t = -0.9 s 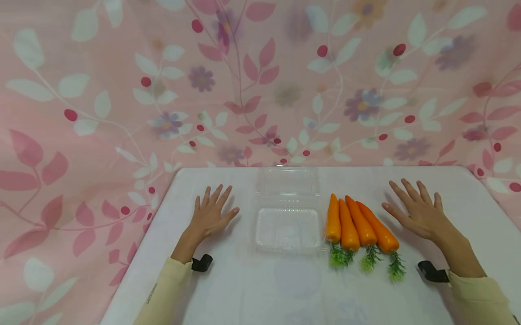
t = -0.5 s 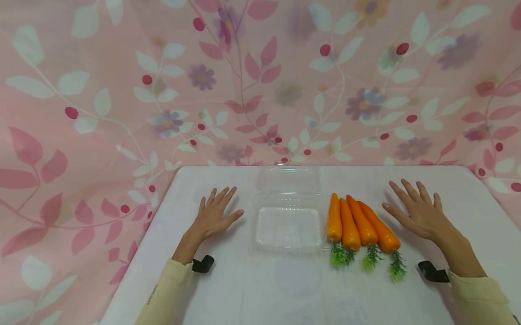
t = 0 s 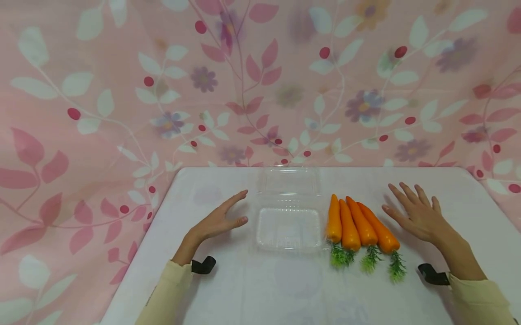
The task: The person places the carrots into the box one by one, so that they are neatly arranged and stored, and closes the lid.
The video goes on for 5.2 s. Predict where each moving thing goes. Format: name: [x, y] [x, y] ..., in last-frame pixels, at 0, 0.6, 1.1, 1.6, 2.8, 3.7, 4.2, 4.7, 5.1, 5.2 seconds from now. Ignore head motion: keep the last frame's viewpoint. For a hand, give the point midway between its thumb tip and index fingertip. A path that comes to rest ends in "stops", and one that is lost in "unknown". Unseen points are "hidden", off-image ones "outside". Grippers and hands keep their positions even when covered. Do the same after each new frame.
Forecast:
left hand: [245, 206] [249, 214] [251, 217] stops

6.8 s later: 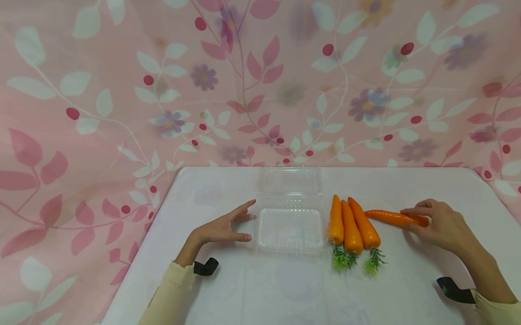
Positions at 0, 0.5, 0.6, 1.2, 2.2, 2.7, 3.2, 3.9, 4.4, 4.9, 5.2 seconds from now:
orange carrot with green top: [399, 219] [401, 221] [401, 221] [404, 224] [417, 228] [416, 226] [412, 224] [409, 217] [394, 209] [373, 202] [359, 201]
right hand: [403, 223] [409, 220] [409, 220] [408, 222] [412, 216] [425, 220] [414, 222] [409, 217] [392, 207] [371, 202] [357, 203]

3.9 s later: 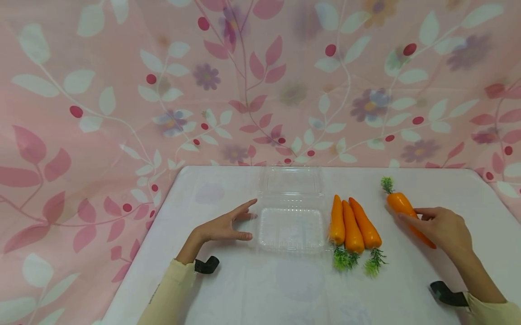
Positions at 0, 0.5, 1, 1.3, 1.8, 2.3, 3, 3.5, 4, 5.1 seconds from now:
orange carrot with green top: [410, 218] [395, 209] [375, 203] [361, 201] [339, 203] [324, 206] [302, 217] [297, 224] [292, 233] [291, 241]
right hand: [410, 218] [393, 208] [372, 203] [358, 203] [335, 206] [319, 211] [296, 220] [291, 228] [286, 237] [286, 243]

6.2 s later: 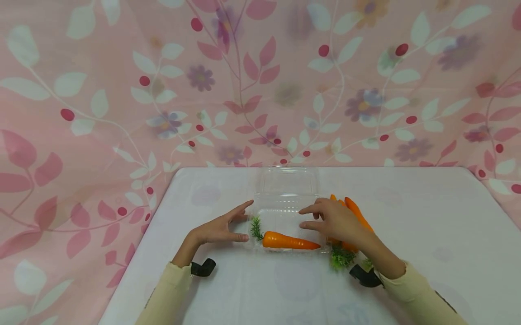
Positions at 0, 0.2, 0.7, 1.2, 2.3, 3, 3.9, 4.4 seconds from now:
orange carrot with green top: [363, 220] [363, 220] [363, 220] [363, 220] [363, 220] [361, 224] [368, 222] [376, 219]
right hand: [299, 223] [305, 220] [322, 216] [336, 216] [355, 220] [359, 224] [371, 223] [381, 222]

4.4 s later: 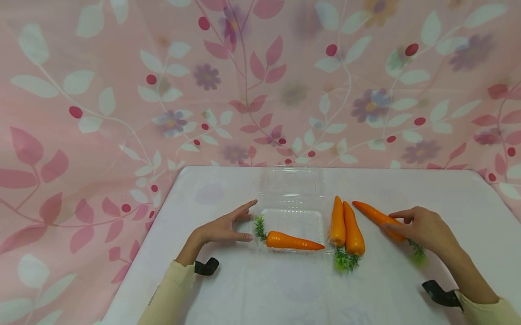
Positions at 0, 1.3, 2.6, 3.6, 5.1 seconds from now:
orange carrot with green top: [383, 221] [393, 220] [394, 221] [388, 219] [390, 211]
right hand: [387, 224] [397, 220] [403, 215] [390, 217] [388, 213]

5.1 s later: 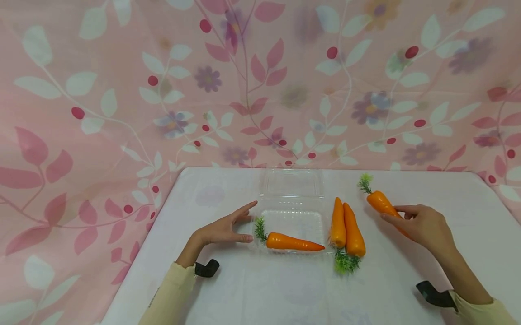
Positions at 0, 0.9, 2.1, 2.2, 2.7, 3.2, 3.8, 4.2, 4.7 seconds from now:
orange carrot with green top: [390, 212] [363, 208] [322, 208] [319, 208] [306, 212] [300, 219] [296, 227] stops
right hand: [388, 214] [362, 211] [318, 212] [315, 212] [300, 215] [293, 222] [290, 230] stops

